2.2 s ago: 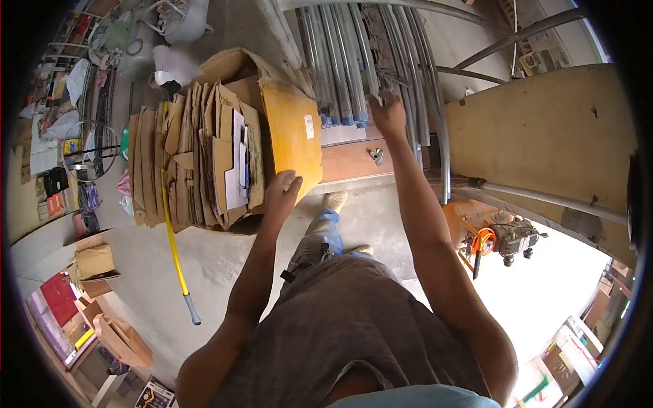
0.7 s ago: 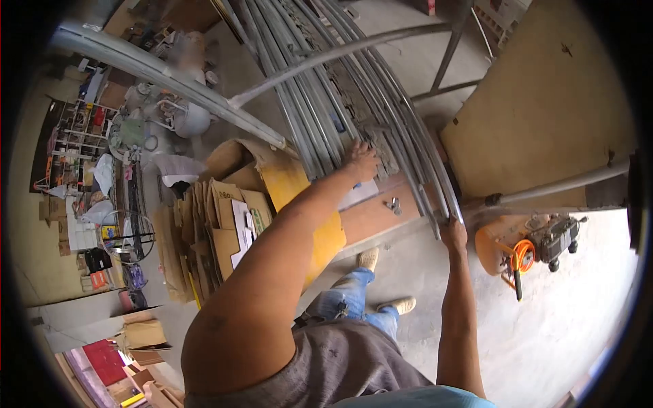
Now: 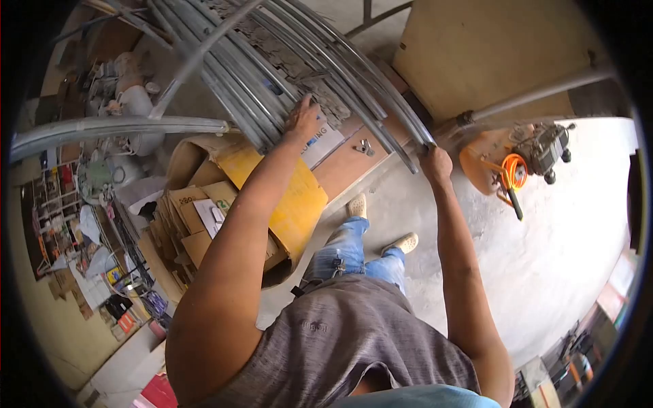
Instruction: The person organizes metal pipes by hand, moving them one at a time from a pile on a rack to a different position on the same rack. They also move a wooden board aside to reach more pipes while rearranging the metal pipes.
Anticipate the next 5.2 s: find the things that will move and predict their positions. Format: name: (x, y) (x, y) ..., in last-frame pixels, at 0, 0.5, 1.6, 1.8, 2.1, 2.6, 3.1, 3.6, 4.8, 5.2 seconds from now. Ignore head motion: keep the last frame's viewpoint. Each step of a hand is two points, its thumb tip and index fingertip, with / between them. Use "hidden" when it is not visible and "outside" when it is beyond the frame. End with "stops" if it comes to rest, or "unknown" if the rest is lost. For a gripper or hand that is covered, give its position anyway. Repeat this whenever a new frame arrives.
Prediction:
long galvanized metal pipe: (369, 69) (367, 62) (342, 135) (337, 144) (317, 141) (243, 104) (249, 116) (256, 96) (228, 90) (239, 83)
left hand: (324, 122)/(320, 111) (351, 175)/(344, 166) (423, 241)/(417, 249) (404, 220)/(399, 229) (328, 147)/(331, 155) (272, 133)/(271, 136) (319, 186)/(318, 192) (319, 173)/(314, 180) (249, 141)/(246, 148) (264, 156)/(257, 159)
right hand: (421, 152)/(427, 151) (420, 138)/(428, 137) (450, 340)/(456, 337) (449, 334)/(454, 331) (434, 311)/(442, 306) (298, 217)/(311, 216) (338, 246)/(346, 237) (326, 215)/(337, 203) (272, 185)/(286, 178) (283, 170)/(293, 157)

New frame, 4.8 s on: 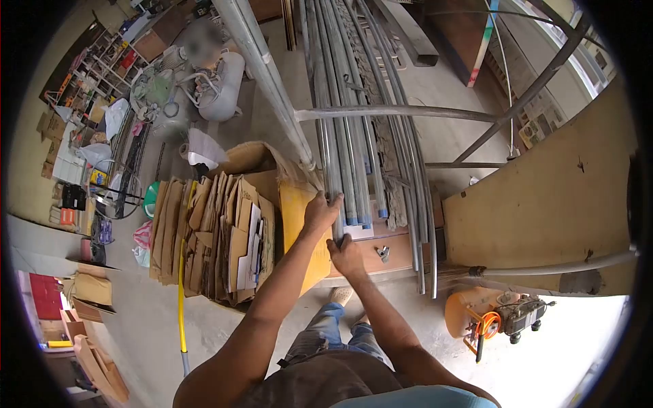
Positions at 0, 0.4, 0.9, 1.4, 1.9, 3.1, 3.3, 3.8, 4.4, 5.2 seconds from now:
long galvanized metal pipe: (329, 138) (338, 139) (342, 136) (337, 141) stops
thin gray metal pipe: (424, 173) (424, 173) (424, 173) (424, 173) (424, 173) (424, 173) (424, 173) (430, 220) (441, 228) (438, 183)
left hand: (339, 196)/(328, 198) (337, 215)/(327, 212) (354, 215)/(341, 219) (313, 190)/(330, 196) (336, 187)/(317, 179) (347, 181)/(340, 160) (348, 176)/(344, 157) (360, 214)/(348, 192) (309, 311)/(300, 301) (338, 286)/(332, 279)
right hand: (330, 241)/(341, 243) (340, 235)/(354, 230) (342, 228)/(350, 226) (356, 249)/(363, 243) (395, 272)/(401, 267) (398, 291)/(403, 287) (417, 302)/(424, 299) (424, 287)/(432, 286) (445, 276)/(446, 281) (418, 242)/(422, 241)

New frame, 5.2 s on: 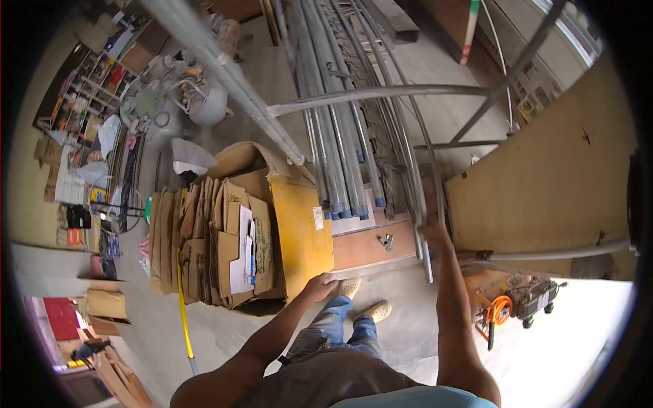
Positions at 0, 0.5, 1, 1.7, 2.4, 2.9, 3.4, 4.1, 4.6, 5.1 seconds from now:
long galvanized metal pipe: (407, 153) (424, 195) (432, 227) (401, 256) (340, 101) (332, 140) (347, 136) (328, 125) stops
left hand: (337, 281)/(332, 274) (422, 274)/(406, 276) (439, 284)/(436, 292) (408, 259)/(407, 265) (325, 88)/(314, 88) (320, 79)/(306, 79) (322, 77)/(308, 77) (315, 78)/(302, 78) stops
right hand: (418, 230)/(422, 228) (414, 376)/(419, 375) (405, 407)/(413, 405) outside/(403, 407) (349, 189)/(366, 177) (345, 186)/(356, 172) (345, 177)/(359, 168) (373, 190)/(380, 180) (361, 188)/(371, 181) (372, 185)/(377, 183)

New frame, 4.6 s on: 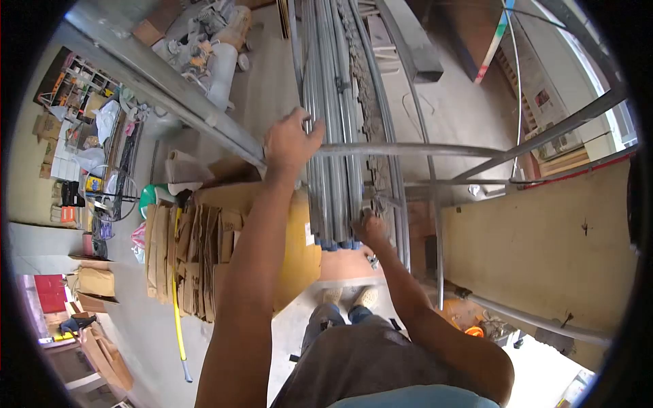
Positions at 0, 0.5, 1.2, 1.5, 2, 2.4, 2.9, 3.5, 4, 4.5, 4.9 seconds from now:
long gray steel pipe: (392, 148) (392, 148) (392, 148) (384, 160) (361, 159) (317, 186) (370, 162) (370, 157) (349, 161) (354, 134) (415, 123)
right hand: (354, 223)/(364, 216) (365, 218)/(371, 216) (398, 223)/(406, 220) (400, 221)/(399, 221) (397, 224)/(391, 229) (336, 227)/(337, 224) (387, 215)/(396, 215) (393, 219)/(406, 217) (393, 237)/(409, 234) (394, 244)/(404, 249) (395, 251)/(403, 253)

